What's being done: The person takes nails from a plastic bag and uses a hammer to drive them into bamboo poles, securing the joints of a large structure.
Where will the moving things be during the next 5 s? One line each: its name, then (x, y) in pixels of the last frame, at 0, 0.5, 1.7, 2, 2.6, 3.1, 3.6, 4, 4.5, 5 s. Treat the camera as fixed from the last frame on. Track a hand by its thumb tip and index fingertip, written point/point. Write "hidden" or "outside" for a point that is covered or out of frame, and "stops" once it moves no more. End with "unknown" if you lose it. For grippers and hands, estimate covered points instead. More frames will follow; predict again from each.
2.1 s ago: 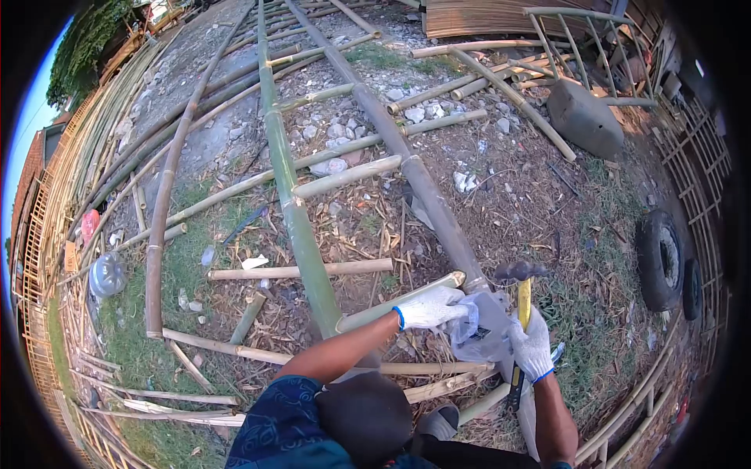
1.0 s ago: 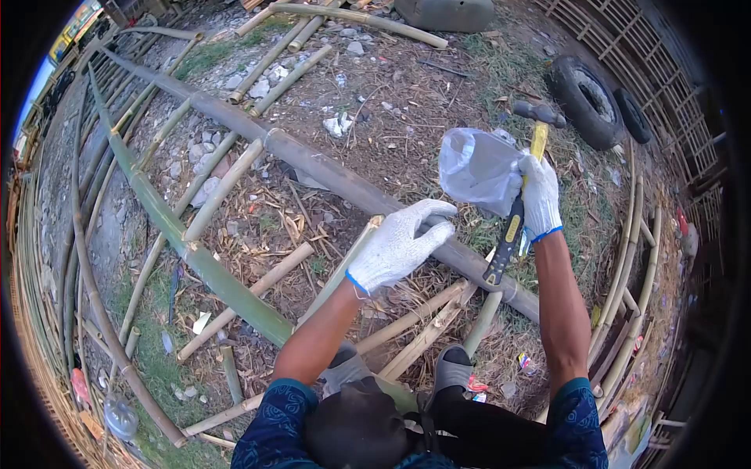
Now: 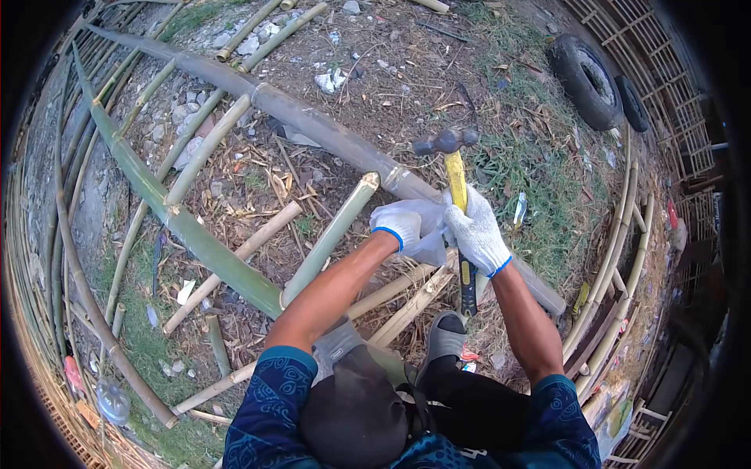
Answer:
yellow-handled hammer: (459, 199) (421, 224) (383, 251) (397, 240) (403, 246) (414, 257) (424, 241) (425, 221) (421, 219) (406, 189)
clear plastic bag of nails: (422, 230) (389, 250) (362, 254) (372, 242) (379, 244) stops
left hand: (414, 236)/(409, 231) (393, 246)/(400, 239) (373, 262)/(377, 262) (362, 246)/(364, 235) (369, 234)/(368, 232) (374, 246)/(373, 241) (366, 201)/(368, 193) (372, 165)/(369, 158) (377, 168)/(375, 163) (379, 171)/(372, 151)
right hand: (446, 207)/(447, 202) (409, 233)/(409, 230) (367, 252)/(370, 260) (383, 235)/(385, 233) (392, 243)/(395, 240) (401, 257)/(400, 251) (413, 240)/(413, 245) (412, 222)/(418, 225) (411, 219)/(416, 220) (404, 194)/(408, 182)

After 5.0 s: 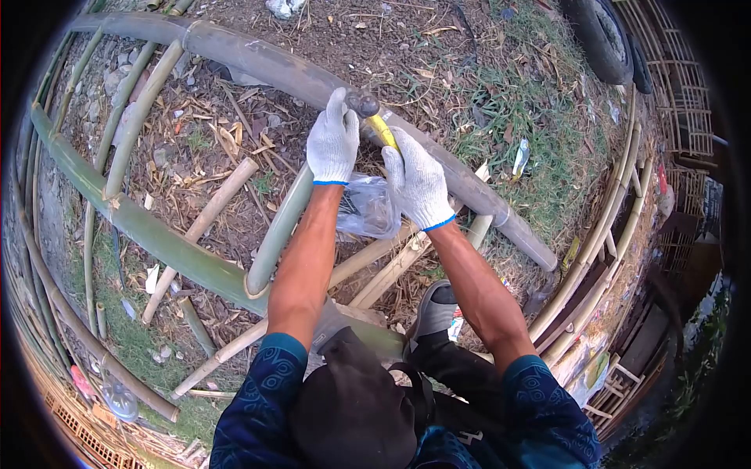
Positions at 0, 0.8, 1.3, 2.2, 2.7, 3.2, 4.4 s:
yellow-handled hammer: (390, 143) (392, 133) (390, 140) (430, 151) (370, 143) (411, 170) (408, 234)
left hand: (352, 114)/(340, 90) (352, 112)/(346, 105) (354, 114)/(349, 109) (355, 239)/(351, 221) (349, 217)/(348, 212) (332, 196)/(332, 183) (345, 191)/(340, 188)
right hand: (386, 151)/(392, 133) (392, 147)/(397, 118) (388, 151)/(397, 119) (405, 155)/(423, 126) (378, 159)/(374, 128) (407, 179)/(409, 163) (394, 236)/(398, 243)

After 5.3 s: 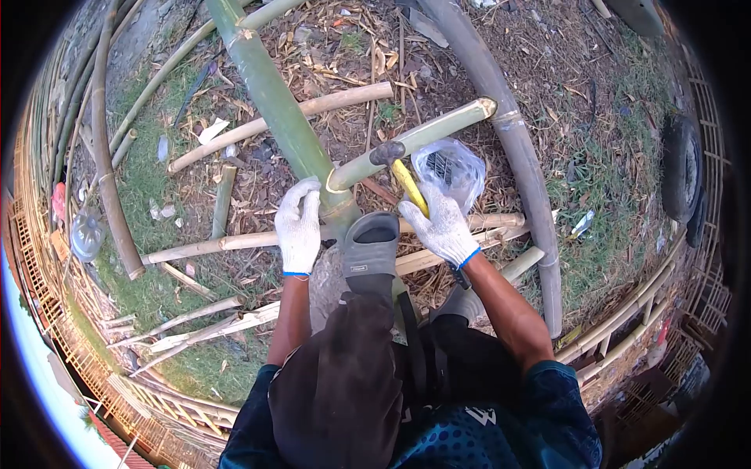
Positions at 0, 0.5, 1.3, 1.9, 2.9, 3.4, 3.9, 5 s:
yellow-handled hammer: (417, 197) (386, 198) (362, 195) (346, 206) (372, 226) (346, 183) (479, 205) (491, 200)
clear plastic bag of nails: (448, 175) (448, 175) (448, 175) (448, 175) (448, 175) (448, 175) (452, 174) (431, 173)
left hand: (313, 191)/(315, 183) (321, 194)/(318, 188) (320, 195)/(315, 188) (322, 199)/(316, 188) (287, 202)/(282, 190) (277, 198)/(272, 187) (429, 182)/(432, 172) (452, 223)/(460, 196)
right hand: (403, 206)/(415, 197) (382, 211)/(389, 198) (377, 213)/(361, 175) (373, 223)/(345, 200) (377, 222)/(342, 206) (383, 201)/(348, 182) (470, 210)/(476, 199) (472, 192)/(480, 195)

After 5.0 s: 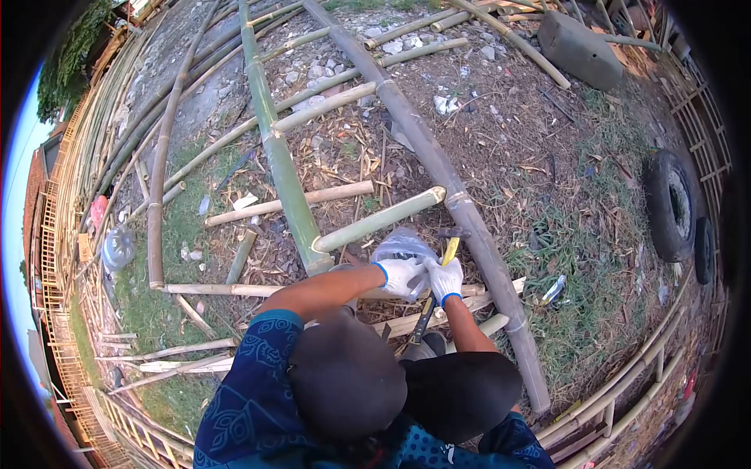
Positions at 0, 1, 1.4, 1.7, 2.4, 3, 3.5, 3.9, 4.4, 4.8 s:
yellow-handled hammer: (444, 267) (474, 166) (410, 47) (380, 25) outside (312, 6) (304, 25) (313, 59) (331, 81) (334, 89)
clear plastic bag of nails: (405, 256) (410, 194) (359, 72) (343, 53) (304, 27) (286, 36) (290, 53) (298, 81) (315, 97) (326, 100)
left hand: (414, 290)/(422, 270) (412, 197)/(420, 198) (383, 85)/(390, 91) (354, 52)/(360, 63) (280, 49)/(294, 58) (252, 49)/(267, 57) (280, 49)/(287, 54) (290, 88)/(292, 82) (311, 99)/(314, 94) (323, 95)/(320, 89)
right hand: (424, 259)/(436, 264) (455, 173)/(466, 176) (394, 51)/(405, 57) (369, 27)/(375, 27) outside/(321, 1) (303, 12)/(307, 14) (293, 32)/(298, 34) (305, 64)/(310, 62) (321, 83)/(330, 84) (325, 90)/(335, 90)

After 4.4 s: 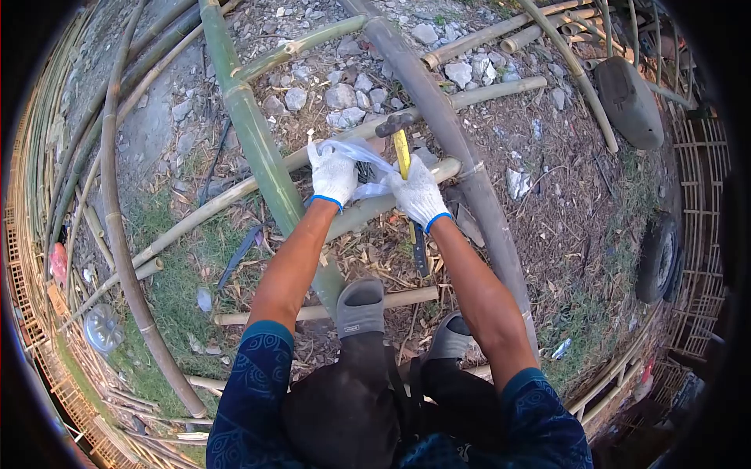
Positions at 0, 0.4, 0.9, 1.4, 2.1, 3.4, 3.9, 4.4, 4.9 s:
yellow-handled hammer: (406, 170) (405, 175) (426, 168) (451, 190) (354, 244) (325, 253) (329, 247) (354, 264) (316, 249)
left hand: (352, 169)/(353, 155) (363, 152)/(355, 137) (373, 154)/(363, 150) (283, 185)/(276, 167) (297, 249)/(295, 245) (302, 248)/(296, 243) (283, 258)/(278, 250) (263, 253)/(262, 247) (248, 242)/(245, 236)
right hand: (391, 174)/(401, 169) (391, 177)/(403, 173) (410, 168)/(419, 166) (436, 191)/(446, 183) (351, 255)/(354, 240) (341, 267)/(321, 239) (346, 260)/(327, 237) (347, 270)/(331, 247) (326, 261)/(310, 232)

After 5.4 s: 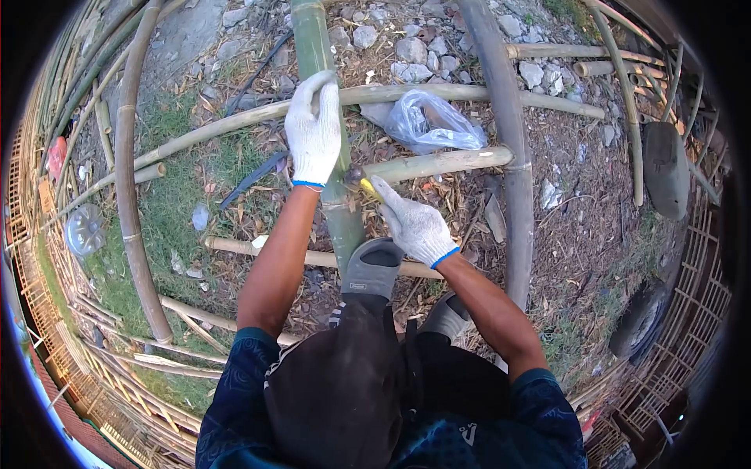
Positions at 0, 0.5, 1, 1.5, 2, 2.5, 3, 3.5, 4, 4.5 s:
yellow-handled hammer: (373, 191) (445, 254) (460, 259) (461, 264) (480, 262) (519, 225) (527, 219) (544, 192) (541, 187) (554, 188)
left hand: (332, 86)/(329, 76) (425, 115)/(423, 113) (422, 111)/(415, 98) (421, 101)/(413, 93) (449, 113)/(449, 108) (498, 146)/(498, 139) (520, 147)/(519, 142) (522, 155)/(521, 149) (523, 152)/(523, 146) (517, 150)/(520, 140)
right hand: (384, 212)/(379, 177) (440, 267)/(452, 237) (453, 268)/(470, 243) (451, 271)/(470, 243) (473, 268)/(491, 244) (511, 227)/(530, 213) (521, 220)/(537, 211) (533, 202)/(558, 184) (532, 204)/(553, 182) (538, 198)/(567, 177)

